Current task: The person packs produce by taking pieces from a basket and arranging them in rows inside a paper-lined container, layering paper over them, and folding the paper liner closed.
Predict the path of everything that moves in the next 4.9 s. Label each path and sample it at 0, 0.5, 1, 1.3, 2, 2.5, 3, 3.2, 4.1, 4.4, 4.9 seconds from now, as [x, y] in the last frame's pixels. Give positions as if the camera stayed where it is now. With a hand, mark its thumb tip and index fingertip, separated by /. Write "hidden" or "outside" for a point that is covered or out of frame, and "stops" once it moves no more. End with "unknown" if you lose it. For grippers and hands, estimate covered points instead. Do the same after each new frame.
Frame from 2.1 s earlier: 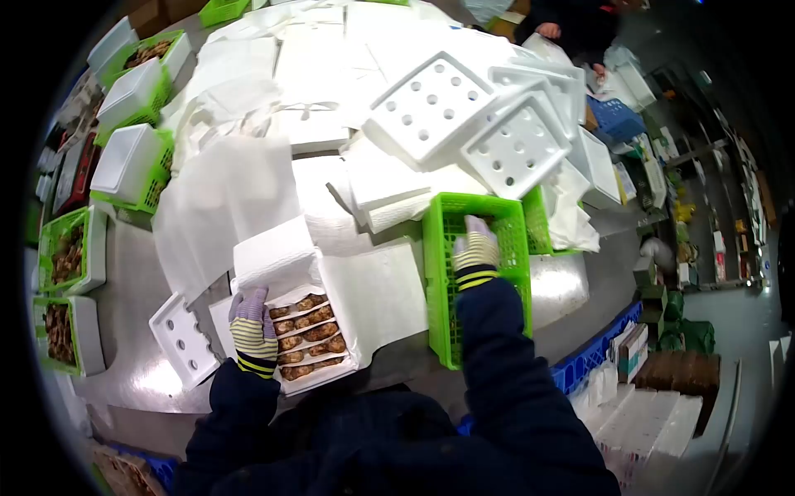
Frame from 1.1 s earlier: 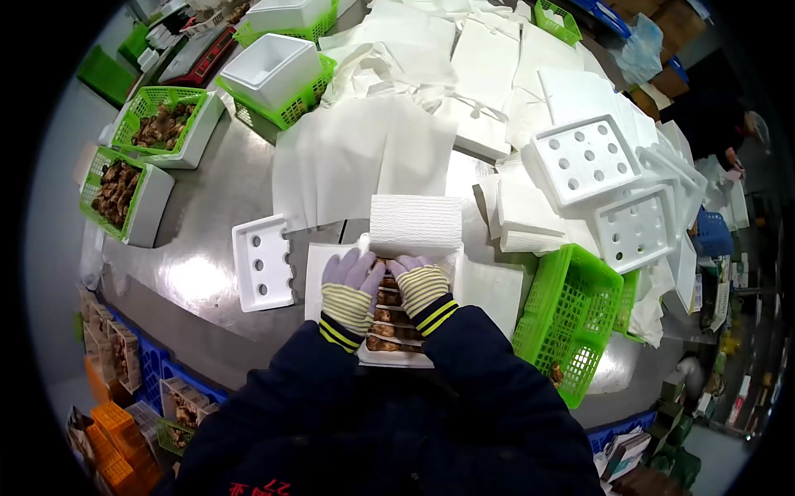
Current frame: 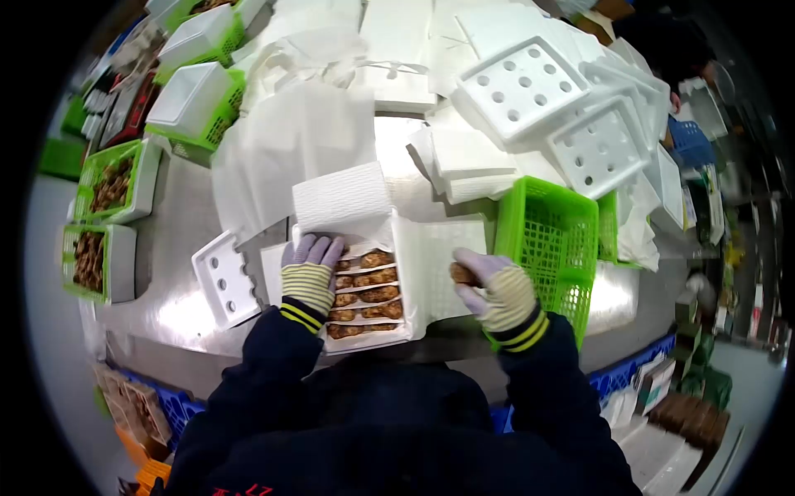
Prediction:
white paper divider strip: [342, 205] [354, 208] [358, 246] [355, 225] [352, 229] stops
brown mushroom: [463, 273] [421, 258] [387, 247] [371, 242] stops
brown mushroom: hidden hidden hidden hidden hidden hidden hidden hidden [550, 305] [429, 257] [324, 245]
left hand: [330, 270]/[339, 241] [332, 271]/[335, 243] [322, 234]/[307, 208] [331, 252]/[315, 230] [340, 270]/[343, 246] [341, 255]/[341, 234] [339, 253]/[338, 235] [336, 254]/[337, 234] [336, 301]/[346, 278] [332, 281]/[334, 245] [338, 285]/[338, 254]
right hand: [463, 286]/[461, 259] [371, 245]/[370, 237] [379, 233]/[385, 205] [376, 239]/[395, 196] [375, 232]/[391, 207] [363, 250]/[358, 230] [357, 247]/[354, 228] [390, 248]/[367, 218] [548, 312]/[554, 304] [442, 252]/[438, 236] [324, 250]/[326, 235]

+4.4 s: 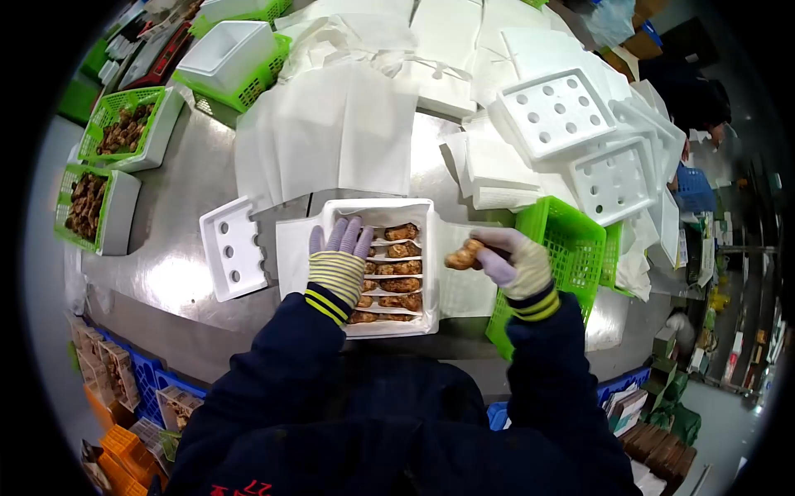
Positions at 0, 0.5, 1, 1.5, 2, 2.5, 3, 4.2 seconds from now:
brown mushroom: [465, 254] [354, 227] [349, 222] [356, 218] [356, 218] [356, 218] hidden hidden
brown mushroom: hidden hidden hidden hidden [529, 306] [405, 254] [406, 219] [414, 228]
left hand: [356, 265]/[366, 229] [362, 270]/[366, 239] [359, 269]/[366, 239] [356, 261]/[367, 229] [361, 260]/[372, 231] [409, 280]/[400, 249] [387, 231]/[396, 204] [391, 234]/[404, 212]
right hand: [483, 251]/[479, 236] [358, 231]/[361, 217] [372, 245]/[355, 220] [550, 307]/[548, 292] [523, 319]/[527, 305] [411, 288]/[414, 259] [405, 253]/[418, 220] [405, 248]/[416, 224]

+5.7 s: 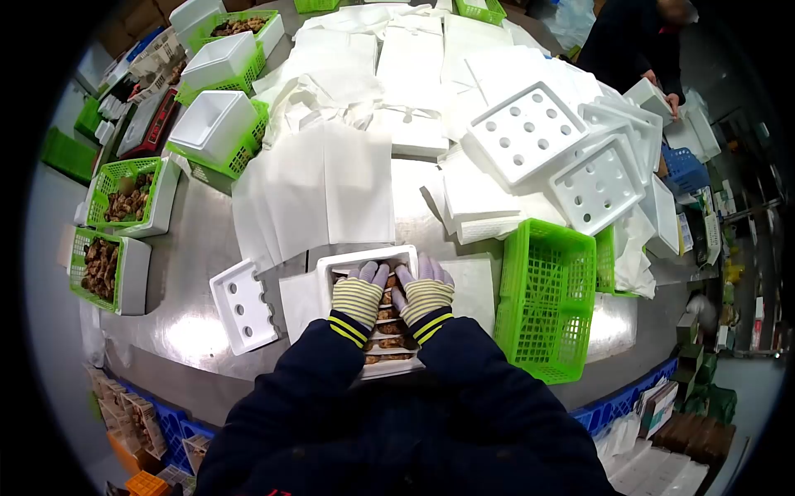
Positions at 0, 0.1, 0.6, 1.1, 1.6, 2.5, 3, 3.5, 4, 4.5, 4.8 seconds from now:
left hand: [374, 288]/[381, 266] [372, 286]/[377, 265] [369, 275]/[367, 263] [368, 283]/[371, 266] [375, 281]/[376, 268] [345, 288]/[341, 271] [346, 285]/[338, 273] [353, 298]/[359, 277] [356, 283]/[350, 270] [349, 283]/[342, 273] [346, 277]/[340, 268]
right hand: [396, 293]/[401, 268] [396, 294]/[402, 269] [397, 292]/[404, 266] [394, 291]/[401, 268] [395, 291]/[401, 266] [400, 275]/[400, 255] [394, 277]/[406, 262] [386, 289]/[386, 268] stops

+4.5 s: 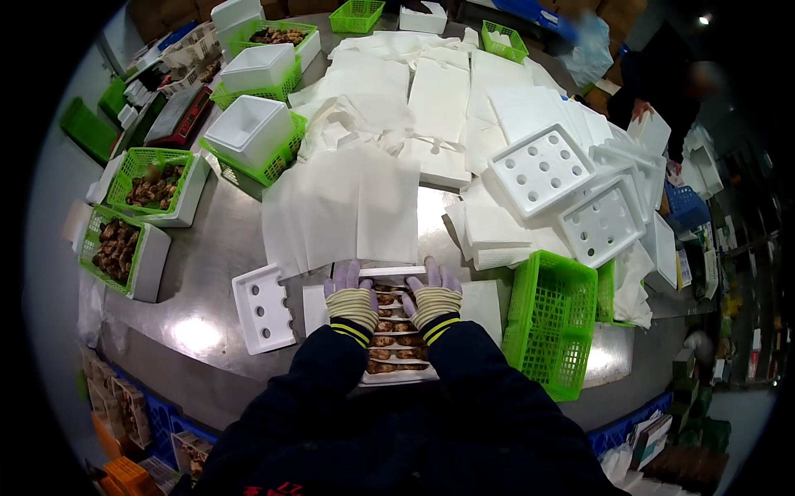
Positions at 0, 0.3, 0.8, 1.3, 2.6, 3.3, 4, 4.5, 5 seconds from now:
wide white paper liner: [477, 306] [477, 306] [477, 306] [477, 306] [477, 306] [442, 319] [348, 332] [332, 326] [380, 339]
left hand: [374, 296]/[368, 286] [372, 290]/[366, 282] [373, 291]/[368, 284] [375, 294]/[368, 282] [370, 291]/[365, 280] [324, 348]/[305, 323] [299, 360]/[288, 332] [302, 361]/[288, 325] [395, 393]/[395, 347]
right hand: [408, 301]/[415, 281] [406, 301]/[413, 282] [406, 300]/[412, 282] [407, 299]/[413, 282] [412, 291]/[415, 275] [472, 327]/[487, 309] [351, 367]/[343, 339] [375, 343]/[368, 312] [399, 351]/[405, 301]

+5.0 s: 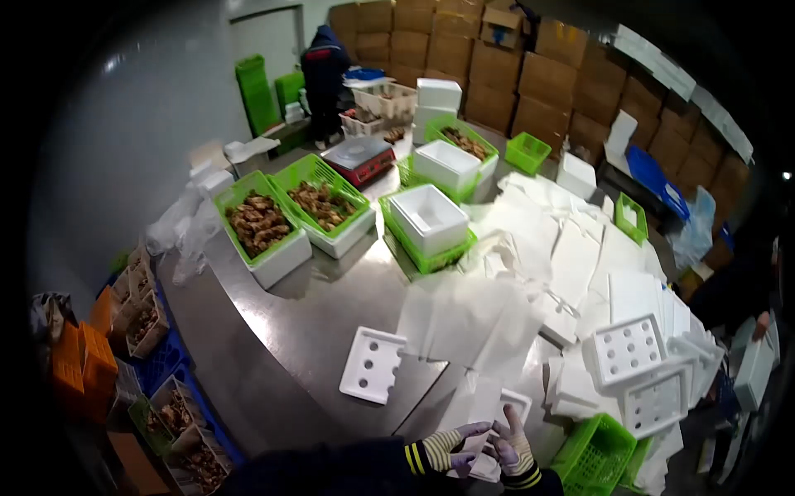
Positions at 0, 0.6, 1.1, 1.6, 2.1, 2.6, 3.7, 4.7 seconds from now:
white foam box: [489, 434] [489, 434] [489, 434] [489, 434] [480, 410] [477, 409] [480, 415] [656, 483]
wide white paper liner: [478, 415] [472, 406] [481, 409] [478, 413] [482, 411] [482, 411] [481, 415] [657, 491]
left hand: [472, 457]/[488, 425] [439, 413]/[453, 400] [478, 429]/[490, 403] [485, 420]/[497, 396] [456, 451]/[483, 414] [473, 428]/[484, 404] [455, 399]/[458, 380] [477, 426]/[485, 417]
right hand: [491, 428]/[503, 396] [464, 413]/[492, 384] [484, 445]/[493, 428] [473, 445]/[481, 434] [485, 457]/[506, 444] [481, 449]/[477, 449] [477, 449]/[485, 440] outside

